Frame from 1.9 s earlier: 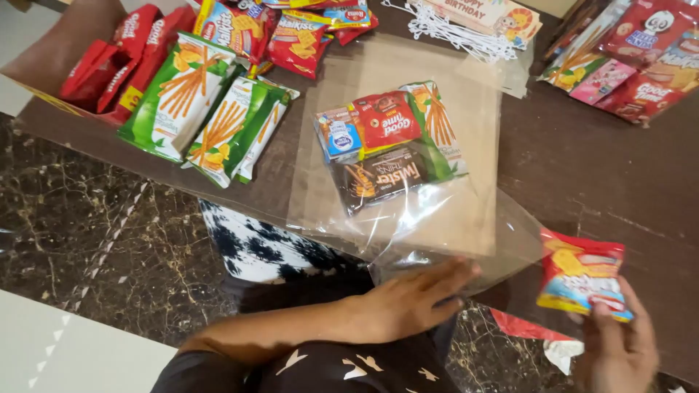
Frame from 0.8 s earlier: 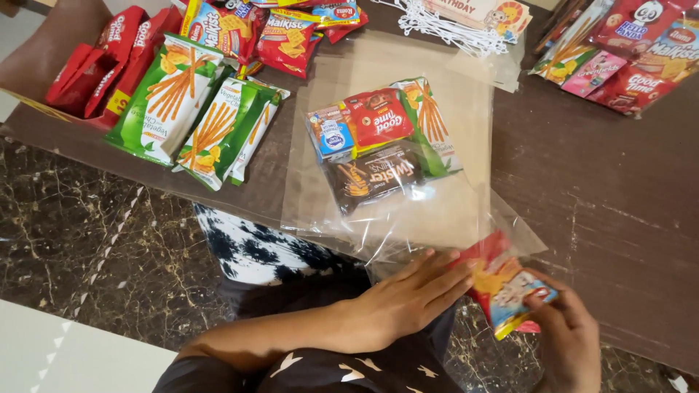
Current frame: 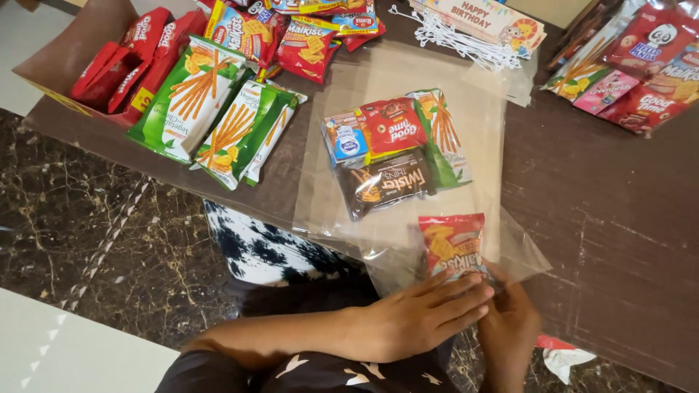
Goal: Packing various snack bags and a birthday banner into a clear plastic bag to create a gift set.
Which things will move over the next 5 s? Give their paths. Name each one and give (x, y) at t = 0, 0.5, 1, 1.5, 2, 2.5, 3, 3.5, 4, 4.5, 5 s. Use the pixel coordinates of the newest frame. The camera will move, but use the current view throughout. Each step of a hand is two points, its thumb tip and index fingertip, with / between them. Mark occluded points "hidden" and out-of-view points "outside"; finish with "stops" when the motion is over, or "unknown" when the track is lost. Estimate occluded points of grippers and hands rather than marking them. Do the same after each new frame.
red Malkist cracker packet: (454, 249) (390, 205) (374, 191) (374, 188) (374, 187) (377, 184) (376, 184) (370, 184) stops
right hand: (480, 285)/(483, 265) (418, 244)/(422, 214) (403, 206)/(408, 180) (401, 207)/(403, 178) (371, 219)/(403, 178) (398, 250)/(407, 234) (382, 216)/(407, 172) (378, 212)/(400, 176) (374, 213)/(396, 179) (372, 212)/(388, 162) (375, 207)/(387, 160)

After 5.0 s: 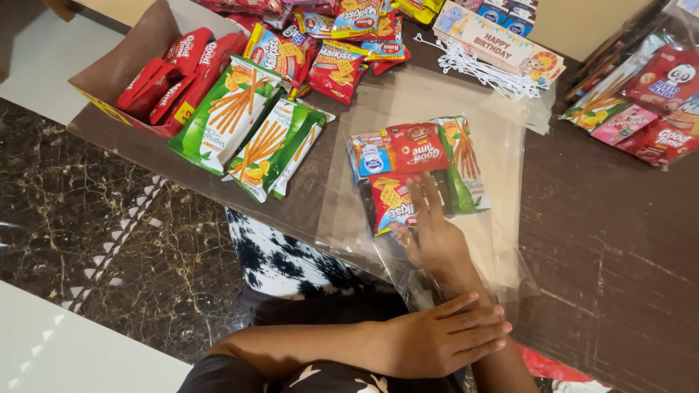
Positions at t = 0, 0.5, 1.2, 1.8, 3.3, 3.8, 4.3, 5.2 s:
pink Hello Panda packet: hidden hidden hidden outside outside (394, 92) (542, 311) (520, 365)
clear plastic bag with snacks: (435, 213) (436, 215) (437, 215) (433, 213) (423, 222) (423, 222) (423, 222) (421, 217)
left hand: (476, 346)/(504, 340) (477, 349)/(503, 342) (474, 349)/(500, 341) (473, 361)/(505, 353) (307, 3)/outside unknown
right hand: (396, 226)/(410, 181) (399, 228)/(414, 186) (404, 226)/(417, 202) (438, 298)/(454, 273) unknown

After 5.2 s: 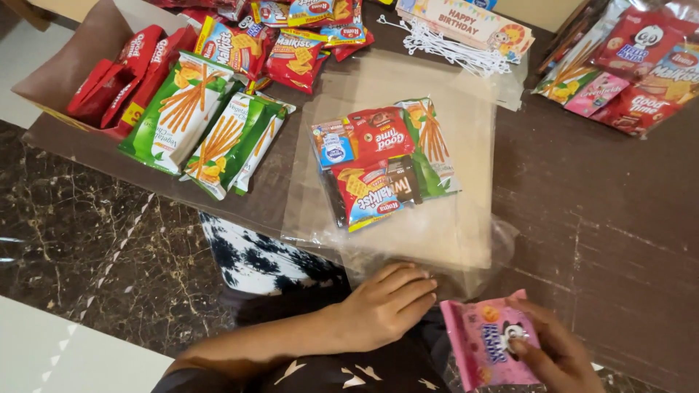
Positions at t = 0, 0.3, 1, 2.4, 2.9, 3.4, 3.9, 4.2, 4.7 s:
pink Hello Panda packet: (491, 342) (543, 325) (500, 315) (426, 207) (412, 189) (411, 186) (409, 181) stops
left hand: (433, 303)/(431, 298) (440, 317)/(432, 299) (438, 308)/(429, 307) (454, 319)/(447, 322) (453, 319)/(443, 323) (450, 316)/(440, 325) (452, 320)/(445, 323) stops
right hand: (516, 347)/(512, 305) (564, 341)/(579, 300) (513, 319)/(519, 285) (432, 238)/(453, 216) (423, 216)/(424, 194) (411, 238)/(435, 208) (401, 227)/(413, 195) (398, 229)/(413, 192) (394, 235)/(402, 202)

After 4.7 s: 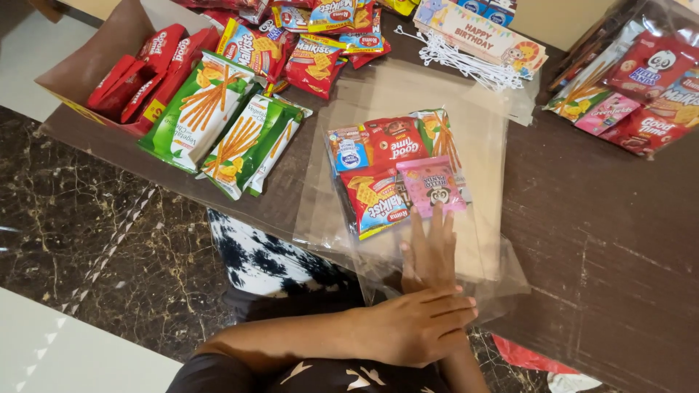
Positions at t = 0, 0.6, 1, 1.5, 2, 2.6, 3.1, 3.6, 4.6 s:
red Malkist cracker packet: (377, 201) (377, 201) (377, 201) (392, 222) (392, 216) (413, 201) (424, 159) (446, 125) (521, 97)
pink Hello Panda packet: (431, 188) (437, 176) (437, 176) (450, 203) (453, 196) (470, 161) (446, 98) (415, 59) (450, 79)
clear plastic bag with snacks: (413, 212) (418, 213) (414, 219) (411, 219) (415, 216) (436, 196) (446, 135) (437, 96) (471, 89)
left hand: (462, 332)/(458, 332) (449, 291)/(440, 287) (480, 209)/(484, 209) (479, 207)/(479, 219) (486, 210)/(486, 219) (510, 155)/(512, 168) (501, 48)/(503, 60) outside outside/(415, 12)
right hand: (406, 242)/(414, 210) (435, 312)/(437, 277) (587, 300)/(569, 300) (517, 296)/(528, 282) (522, 301)/(536, 289) (560, 284)/(576, 276) (455, 214)/(471, 197) (512, 151)/(518, 145) (604, 59)/(646, 37)

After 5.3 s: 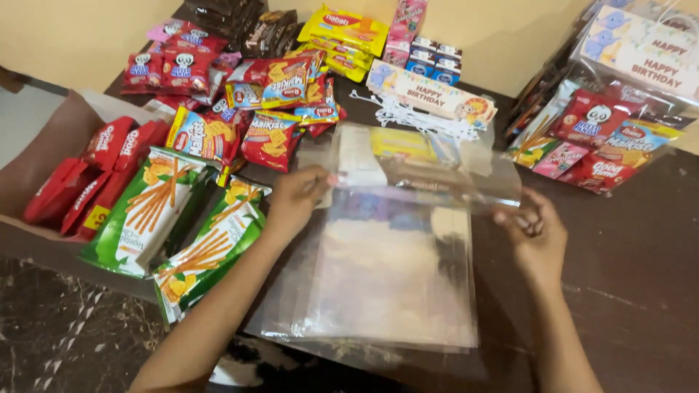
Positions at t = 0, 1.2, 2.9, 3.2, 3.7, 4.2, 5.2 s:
clear plastic bag with snacks: (421, 186) (395, 231) (404, 234) stops
Happy Birthday banner card: (430, 95) (430, 95) (430, 95) (430, 95) (429, 93) (437, 86) (410, 40)
green vegetable stick packet: (208, 260) (201, 247) (209, 222) (207, 215) (221, 206) (200, 228) (200, 228)
left hand: (337, 179)/(338, 184) (321, 269)/(356, 250) (219, 258)/(206, 233) (216, 246)/(208, 226) (238, 246)/(222, 211) (403, 168)/(410, 129) (425, 104)/(431, 91)
right hand: (500, 215)/(518, 191) (471, 314)/(451, 275) (689, 382)/outside (625, 124)/(647, 93) (478, 110)/(486, 92) (493, 93)/(492, 86) (456, 164)/(471, 184)

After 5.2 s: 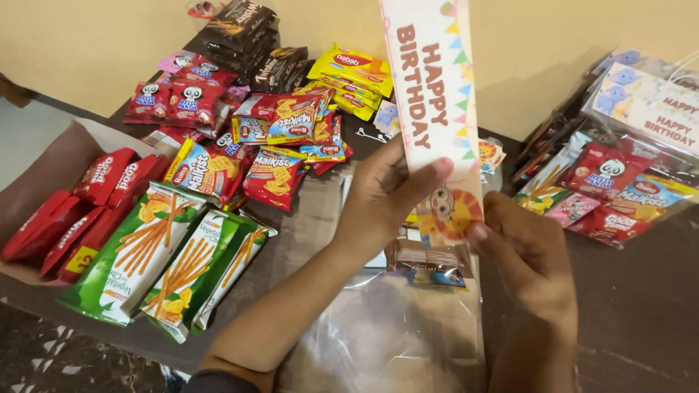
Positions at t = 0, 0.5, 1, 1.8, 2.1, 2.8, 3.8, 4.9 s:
Happy Birthday banner card: (434, 104) (410, 110) (423, 114) (455, 128) (464, 138) (477, 151) (487, 169) (487, 205)
left hand: (444, 164)/(449, 148) (403, 148)/(415, 155) (411, 159)/(408, 179) (427, 177)/(432, 189) (440, 186)/(437, 204) (452, 201)/(450, 205) (456, 195)/(441, 219) (464, 211)/(466, 215)
right hand: (475, 227)/(490, 248) (441, 255)/(468, 275) (442, 265)/(458, 286) (455, 276)/(472, 296) (464, 275)/(488, 293) (479, 276)/(497, 289) (484, 260)/(501, 283) (488, 257)/(506, 278)

